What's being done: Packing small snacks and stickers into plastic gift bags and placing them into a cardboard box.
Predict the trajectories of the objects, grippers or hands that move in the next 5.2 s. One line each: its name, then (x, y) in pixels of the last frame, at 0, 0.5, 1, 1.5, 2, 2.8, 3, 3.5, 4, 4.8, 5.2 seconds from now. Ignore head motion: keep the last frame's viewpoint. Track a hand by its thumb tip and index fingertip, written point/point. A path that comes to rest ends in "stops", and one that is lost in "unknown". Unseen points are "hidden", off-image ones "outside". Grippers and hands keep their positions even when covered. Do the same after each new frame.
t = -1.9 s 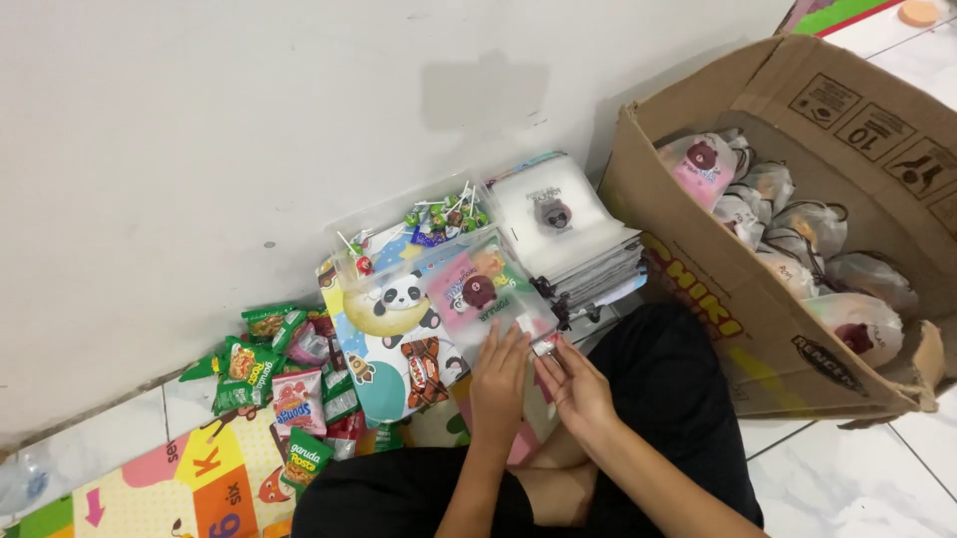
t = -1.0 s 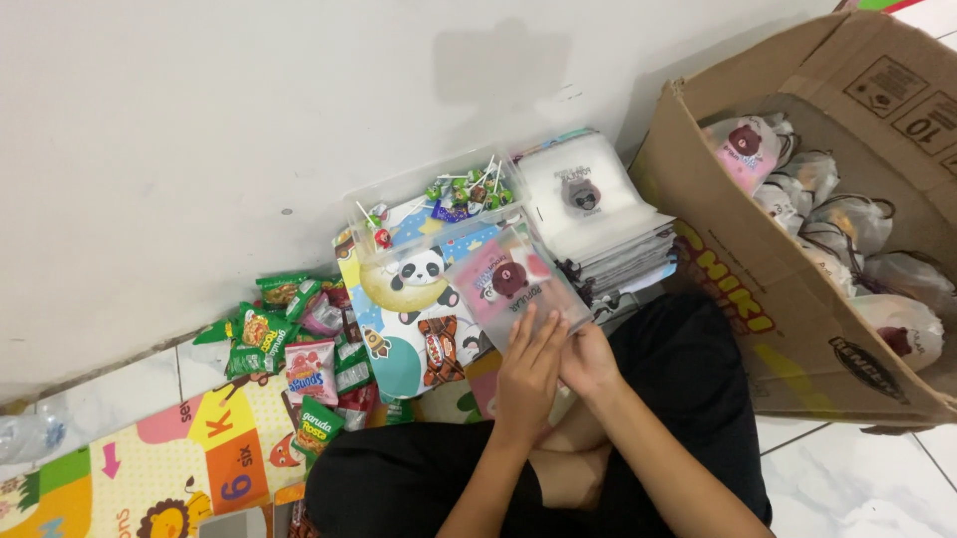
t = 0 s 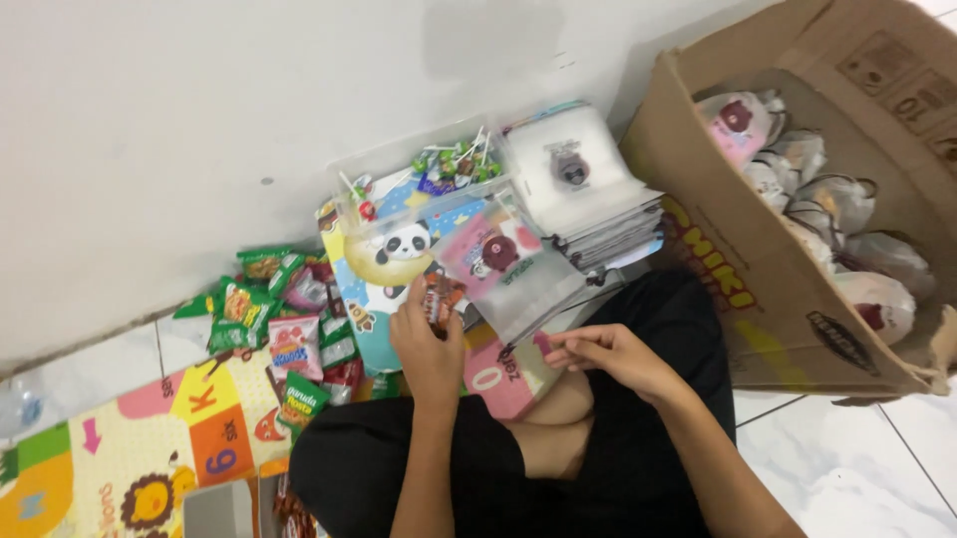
frosted bear gift bag with pink snack: (505, 266) (505, 266) (514, 256) (509, 251) (506, 253) (511, 248) (510, 253) (496, 244) stops
brown chocolate snack packet: (438, 297) (615, 366) (577, 347) (558, 338) (560, 319) (549, 302) (532, 290) (491, 262) (490, 260) hidden hidden
left hand: (453, 315)/(422, 277) (613, 386)/(601, 338) (538, 321)/(546, 285) (521, 315)/(538, 279) (518, 313)/(533, 269) (537, 311)/(550, 275) (537, 312)/(547, 275) (519, 310)/(519, 281) (530, 324)/(509, 283) (479, 326)/(476, 306) (405, 337)/(407, 326)
right hand: (571, 345)/(552, 340) (603, 356)/(585, 331) (574, 344)/(573, 321) (565, 322)/(566, 285) (564, 303)/(569, 280) (545, 288)/(560, 271) (534, 292)/(547, 276) (519, 294)/(512, 291) (536, 291)/(523, 303) (575, 270)/(563, 277) (635, 245)/(618, 247)

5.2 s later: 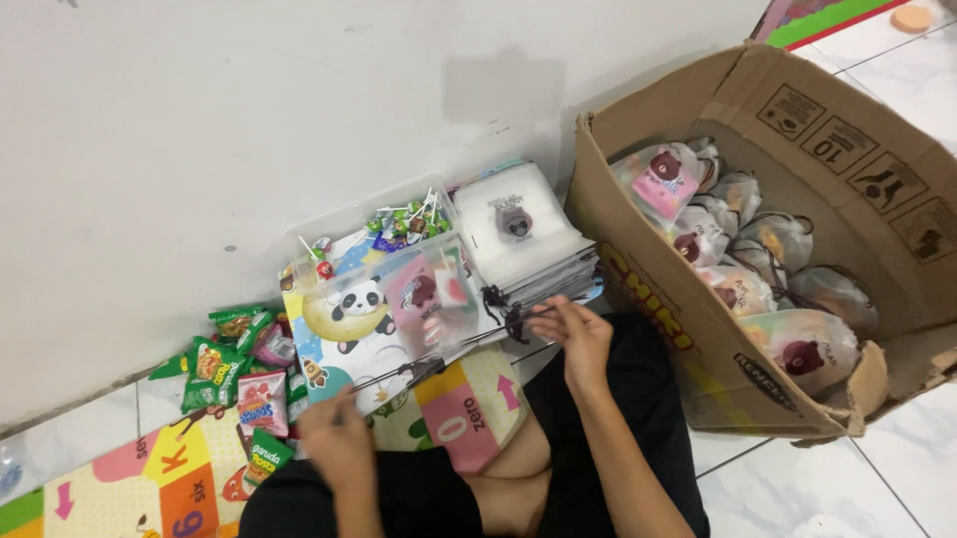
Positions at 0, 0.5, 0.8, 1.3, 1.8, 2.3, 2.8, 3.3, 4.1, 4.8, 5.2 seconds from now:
frosted bear gift bag with pink snack: (431, 303) (413, 312) (415, 316) (396, 341) (387, 336) (412, 333) (412, 334) (416, 336) (411, 347) (411, 352) (497, 387)
small white and red packet: (450, 288) (432, 317) (431, 322) (398, 370) (367, 357) hidden hidden hidden hidden hidden hidden
left hand: (349, 402)/(351, 391) (335, 389)/(339, 386) (374, 348)/(380, 364) (347, 370)/(324, 356) (425, 392)/(385, 363) (382, 396)/(377, 375) (383, 399)/(377, 379) (376, 399)/(371, 382) (366, 390)/(374, 393) (359, 387)/(368, 381) (426, 396)/(438, 373)
right hand: (562, 301)/(549, 304) (495, 324)/(483, 322) (445, 315)/(443, 289) (442, 374)/(445, 338) (449, 350)/(440, 318) (454, 366)/(462, 345) (469, 364)/(467, 359) (470, 371)/(464, 369) (450, 378)/(464, 347) (482, 388)/(484, 376) (572, 369)/(555, 353)

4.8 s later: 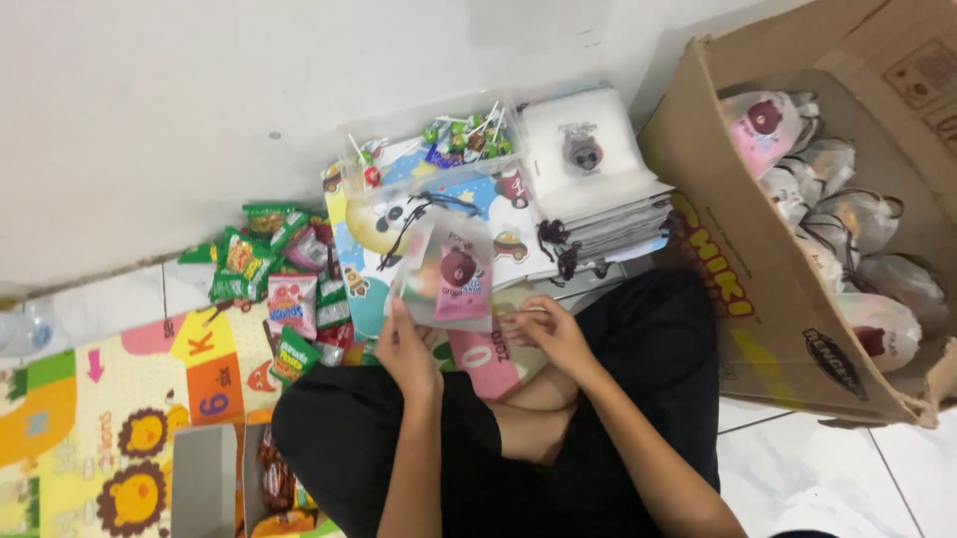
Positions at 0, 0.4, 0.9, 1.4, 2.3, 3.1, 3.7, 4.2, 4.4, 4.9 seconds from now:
frosted bear gift bag with pink snack: (450, 272) (547, 319) (646, 346) outside (809, 185) stops
empty frosted bear gift bag: (583, 155) (583, 155) (583, 155) (583, 155) (583, 155) (583, 155) (603, 148) (605, 171) (579, 232) (489, 234)
left hand: (396, 299)/(403, 294) (470, 318)/(482, 296) (553, 339)/(573, 348) (477, 286)/(475, 266) (479, 282)/(466, 260) (476, 294)/(468, 262) (453, 269)/(462, 257) (444, 279)/(450, 264) (496, 309)/(469, 259) (452, 278)/(457, 280)
right hand: (518, 319)/(521, 307) (626, 313)/(604, 294) (710, 311)/(683, 313) outside (783, 128)/(800, 83) (696, 140)/(688, 132) (629, 175)/(623, 170) (671, 166)/(641, 140) (636, 208)/(596, 196) (508, 278)/(498, 256)

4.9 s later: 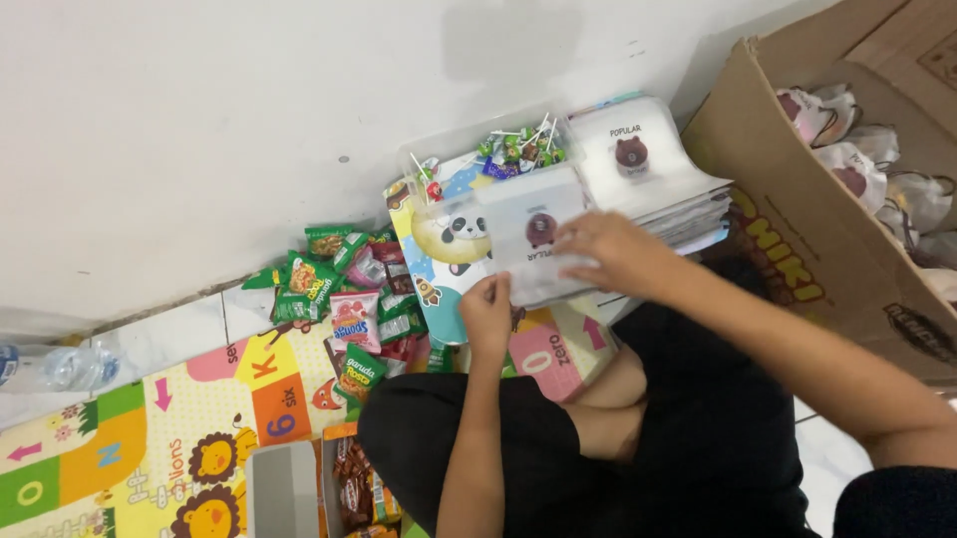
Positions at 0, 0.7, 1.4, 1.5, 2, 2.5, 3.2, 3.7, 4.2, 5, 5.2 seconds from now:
green Garuda Rosta packet: hidden hidden hidden hidden hidden hidden (384, 255) (518, 245) (459, 277) (433, 271) (434, 271)
left hand: (505, 279)/(508, 282) (557, 311)/(547, 291) (501, 299)/(516, 288) (502, 301)/(516, 289) (396, 230)/(400, 227) (409, 300)/(386, 268) (333, 250)/(353, 243) (509, 229)/(485, 218) (448, 264)/(442, 278) (351, 277)/(327, 263) (364, 260)/(313, 243)
right hand: (566, 271)/(556, 251) (572, 309)/(560, 285) (595, 275)/(567, 276) (595, 272)/(568, 274) (548, 282)/(530, 266) (550, 279)/(536, 260) (554, 267)/(546, 256) (509, 248)/(515, 199) (471, 243)/(471, 211) (440, 284)/(434, 250) (440, 284)/(433, 249)

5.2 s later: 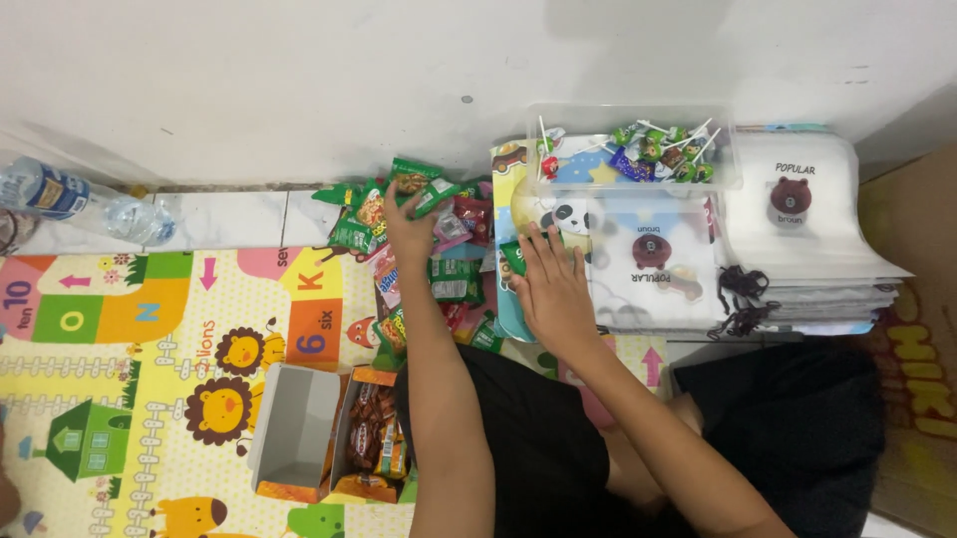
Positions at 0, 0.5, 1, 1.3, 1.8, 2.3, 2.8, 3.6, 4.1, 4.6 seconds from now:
green Garuda Rosta packet: (514, 260) (516, 260) (514, 255) (512, 255) (507, 261) (551, 284) (524, 276) (524, 276) (542, 290) (531, 248)
red snack packet with cartoon eyes: (473, 215) (473, 215) (473, 215) (473, 207) (464, 201) (485, 179) (688, 266) (626, 272) (485, 219) (471, 231)
left hand: (437, 215)/(393, 180) (395, 248)/(362, 245) (456, 224)/(447, 215) (478, 218)/(465, 218) (468, 216)/(451, 208) (484, 201)/(460, 158) (636, 250)/(621, 207) (627, 282)/(618, 242) (450, 205)/(457, 213) (431, 211)/(438, 220)
right hand: (514, 275)/(520, 234) (514, 275)/(519, 235) (513, 272)/(520, 231) (512, 272)/(517, 231) (506, 275)/(514, 233) (550, 274)/(565, 234) (681, 272)/(719, 258) (659, 286)/(664, 265) (549, 337)/(539, 314) (531, 309)/(519, 268)

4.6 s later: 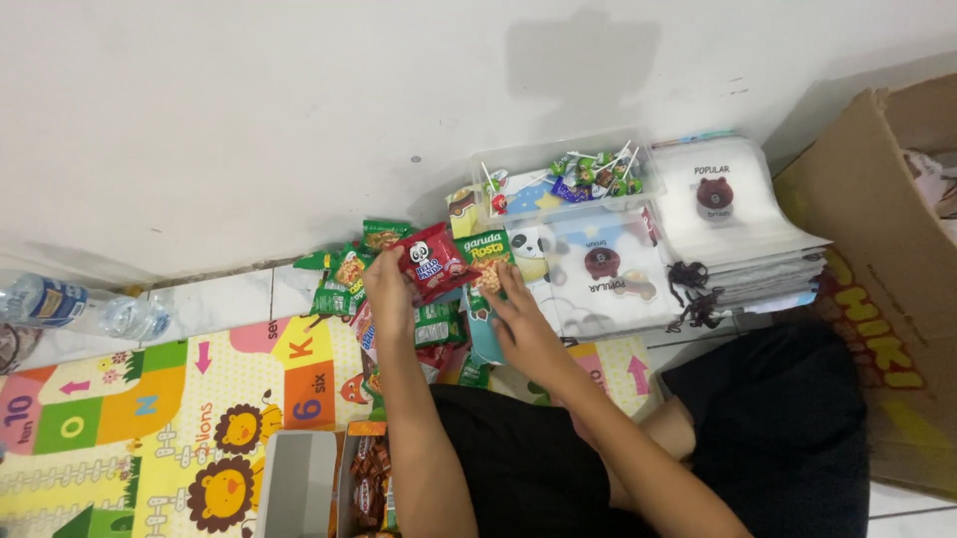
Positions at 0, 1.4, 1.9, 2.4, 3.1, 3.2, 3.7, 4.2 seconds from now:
red snack packet with cartoon eyes: (434, 262) (495, 319) stops
brown chocolate snack packet: hidden hidden hidden hidden hidden hidden (310, 490) (557, 268)
left hand: (395, 250)/(402, 257) (480, 287)/(468, 300) (347, 314)/(346, 310) (372, 310)/(371, 297) (387, 311)/(378, 297) (383, 310)/(368, 296) (434, 289)/(441, 310) (448, 291)/(437, 287)
right hand: (496, 319)/(478, 285) (565, 309)/(549, 301) (560, 315)/(544, 308) (439, 416)/(429, 424) (353, 464)/(355, 467) (347, 463)/(350, 467) (320, 484)/(308, 484) (588, 285)/(587, 273)

